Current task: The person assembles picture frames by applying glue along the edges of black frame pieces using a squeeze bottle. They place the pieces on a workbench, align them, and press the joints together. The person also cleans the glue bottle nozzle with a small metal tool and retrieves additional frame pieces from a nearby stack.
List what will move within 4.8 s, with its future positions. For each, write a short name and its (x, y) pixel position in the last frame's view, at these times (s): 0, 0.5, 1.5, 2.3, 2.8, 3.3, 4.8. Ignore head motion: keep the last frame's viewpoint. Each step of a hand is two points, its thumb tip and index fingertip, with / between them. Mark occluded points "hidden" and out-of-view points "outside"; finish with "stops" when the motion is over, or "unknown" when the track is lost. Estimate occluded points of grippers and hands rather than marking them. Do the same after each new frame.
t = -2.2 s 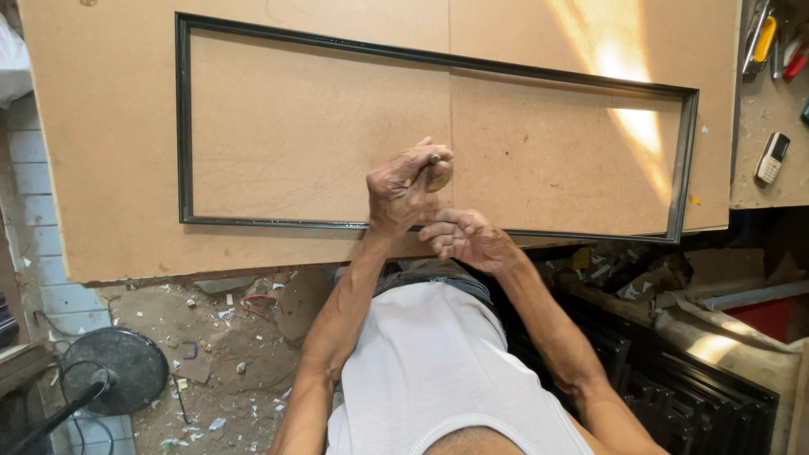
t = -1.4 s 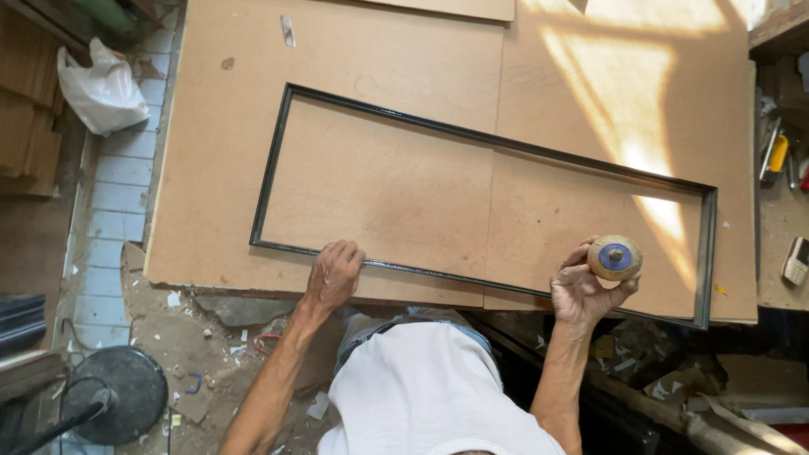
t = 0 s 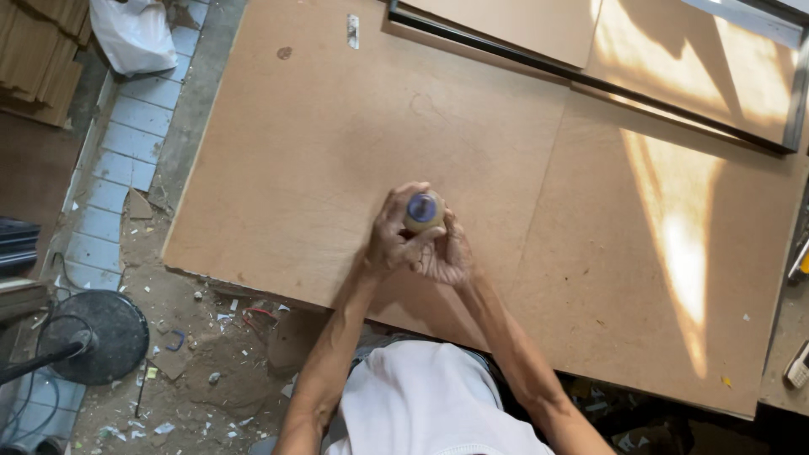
yellow glue squeeze bottle with blue nozzle: (423, 212) (314, 195) (346, 196) (357, 205) (360, 200) (363, 195) (382, 194)
small metal blade: (353, 32) (353, 39) (375, 164) (388, 190) (387, 201) (395, 185) (415, 193)
left hand: (443, 231)/(423, 184) (337, 193)/(321, 169) (372, 199)/(356, 169) (381, 197)/(378, 178) (383, 192)/(380, 173) (377, 189)/(381, 177) (407, 200)/(401, 188)
right hand: (443, 211)/(410, 222) (342, 25)/(315, 15) (389, 169)/(386, 161) (396, 184)/(391, 174) (396, 195)/(392, 180) (403, 180)/(402, 166) (419, 189)/(420, 175)

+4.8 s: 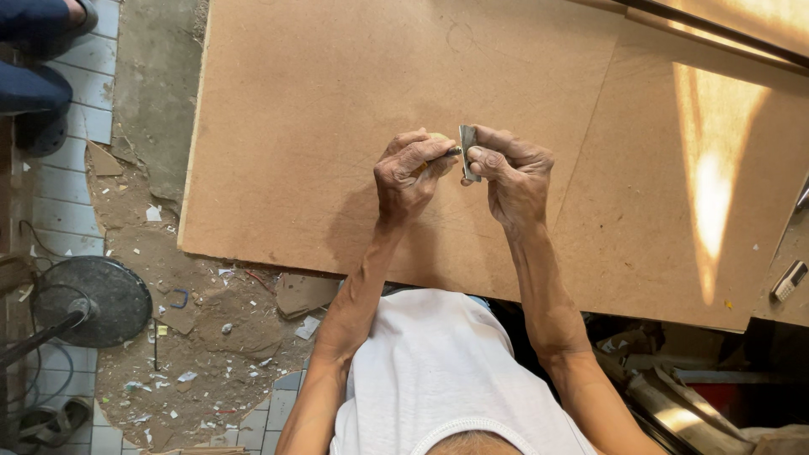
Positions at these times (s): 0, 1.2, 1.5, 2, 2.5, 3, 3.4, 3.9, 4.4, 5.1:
yellow glue squeeze bottle with blue nozzle: (427, 152) (440, 146) (440, 147) (439, 144) (443, 146) (439, 147) (431, 155) (435, 217) (416, 249) (427, 224)
small metal blade: (469, 152) (478, 152) (479, 151) (477, 162) (492, 155) (486, 161) (495, 181) (480, 196) stops
left hand: (455, 157)/(450, 145) (465, 154)/(457, 144) (465, 155)/(458, 145) (466, 154)/(457, 146) (469, 150)/(462, 142) (472, 150)/(465, 140) (464, 146)/(460, 135) (465, 193)/(474, 178) (464, 221)/(472, 216) (464, 224)/(469, 208)
right hand: (476, 147)/(475, 130) (485, 150)/(484, 130) (487, 149)/(486, 129) (483, 160)/(483, 142) (502, 151)/(502, 134) (492, 164)/(490, 144) (501, 173)/(500, 155) (485, 183)/(481, 165) (488, 208)/(484, 194) (507, 212)/(502, 213)

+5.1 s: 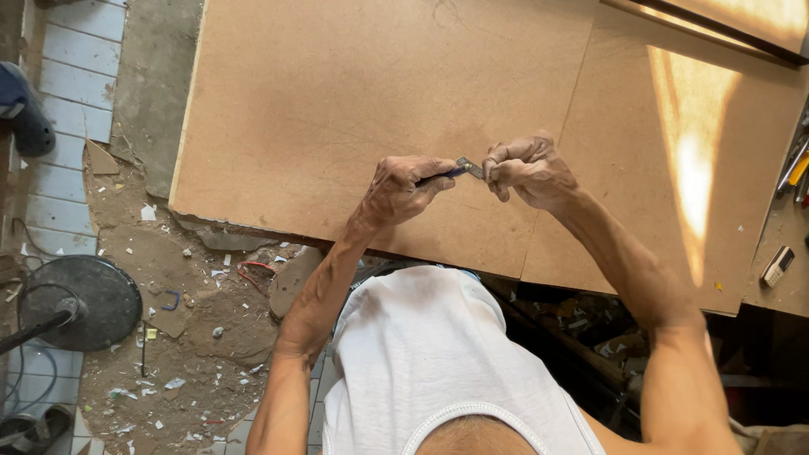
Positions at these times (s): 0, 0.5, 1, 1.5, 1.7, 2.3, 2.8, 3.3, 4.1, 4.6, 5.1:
yellow glue squeeze bottle with blue nozzle: (417, 187) (411, 180) (407, 188) (413, 186) (416, 191) (416, 191) (416, 191) (406, 180) (434, 205) (554, 311) outside
left hand: (454, 184)/(459, 168) (441, 181)/(441, 169) (434, 189)/(434, 178) (438, 197)/(425, 162) (420, 214)/(405, 194) (427, 236)/(415, 240) (419, 231)/(409, 216) (423, 202)/(404, 150) (455, 223)/(443, 182) (547, 341)/(574, 295) (480, 439)/(516, 438)
right hand: (496, 170)/(491, 172) (487, 186)/(484, 191) (481, 216)/(475, 211) (475, 228)/(485, 230) (471, 238)/(474, 238) (456, 229)/(449, 238) (442, 249)/(446, 221) (456, 164)/(467, 160) (790, 266)/(785, 263) (521, 324)/(516, 294) outside

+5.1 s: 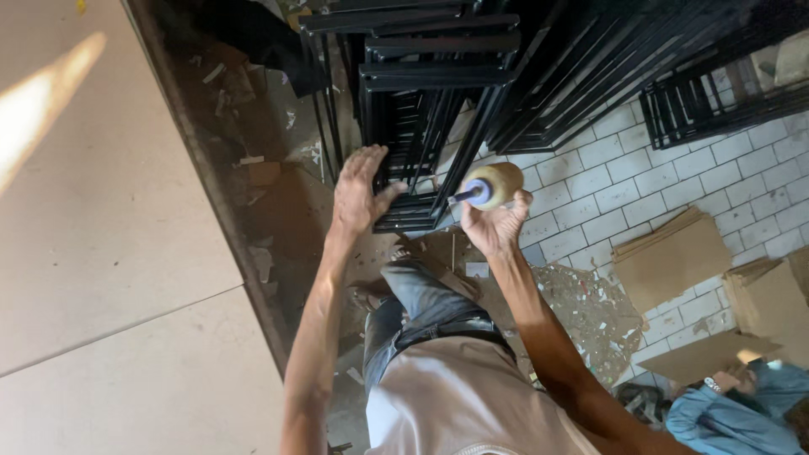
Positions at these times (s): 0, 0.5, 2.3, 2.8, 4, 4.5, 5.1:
yellow glue squeeze bottle with blue nozzle: (493, 186) (629, 177) (398, 72) (61, 305) outside outside outside
black rectangular picture frame: (423, 133) (439, 116) outside (121, 329) (121, 384) stops
left hand: (406, 187)/(382, 145) (438, 113)/(437, 78) outside outside outside outside outside
right hand: (521, 191)/(478, 168) (652, 184)/(618, 164) (428, 74)/(384, 39) (93, 291)/(59, 289) outside outside outside

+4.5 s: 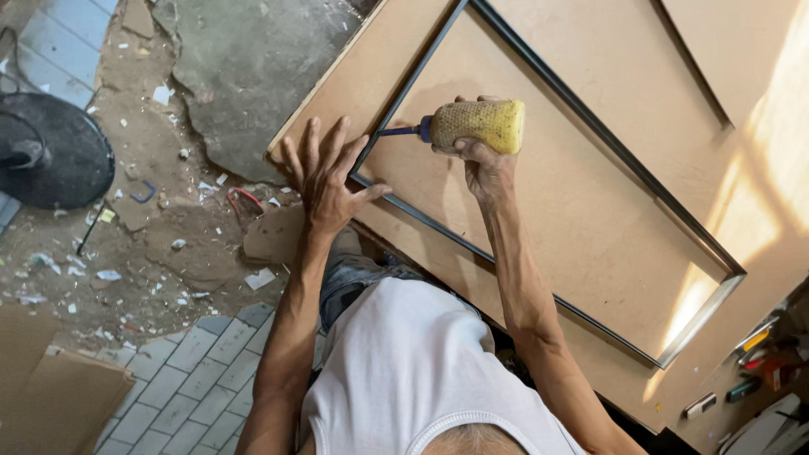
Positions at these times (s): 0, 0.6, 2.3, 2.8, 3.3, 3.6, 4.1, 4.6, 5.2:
yellow glue squeeze bottle with blue nozzle: (474, 128) (559, 11) (749, 311) (777, 323) (711, 352) (668, 410) (649, 340) (503, 183) (466, 148)
left hand: (390, 190)/(363, 137) (383, 193)/(359, 140) (355, 153)/(330, 74) (345, 159)/(316, 83) (318, 143)/(298, 80) (348, 138)/(346, 84) (351, 160)/(316, 89) (377, 166)/(349, 88) (382, 165)/(327, 78)
right hand: (459, 146)/(483, 97) (536, 34)/outside (735, 296)/(759, 300) (775, 305)/(797, 314) (691, 329)/(717, 343) (645, 388)/(680, 399) (622, 344)/(646, 328) (484, 203)/(497, 162) (437, 161)/(452, 129)

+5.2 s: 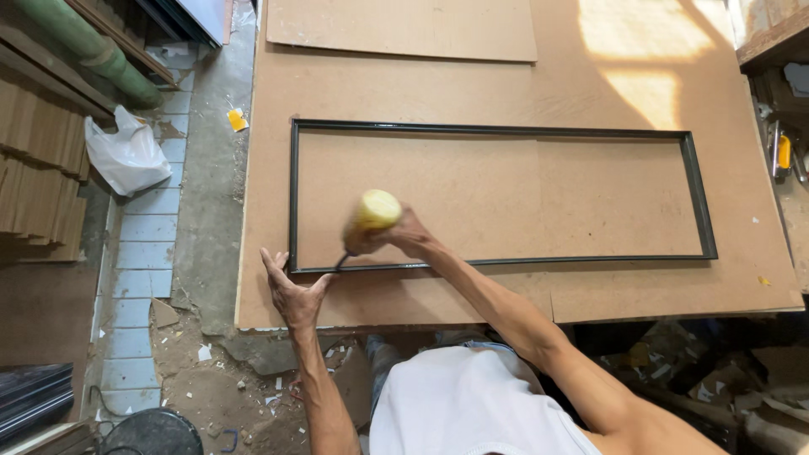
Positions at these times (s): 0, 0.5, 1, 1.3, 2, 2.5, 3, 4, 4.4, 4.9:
yellow glue squeeze bottle with blue nozzle: (373, 217) (576, 266) (585, 277) stops
left hand: (339, 273)/(260, 251) (401, 284)/(381, 254) (432, 277)/(409, 245) (364, 215)/(387, 192) (418, 277)/(405, 254) (411, 299)/(405, 295) stops
right hand: (367, 240)/(361, 214) (590, 266)/(564, 253) (596, 278)/(555, 267) (600, 309)/(536, 287) (487, 290)/(475, 291) (506, 279)/(487, 271) (508, 277)/(489, 277) stops

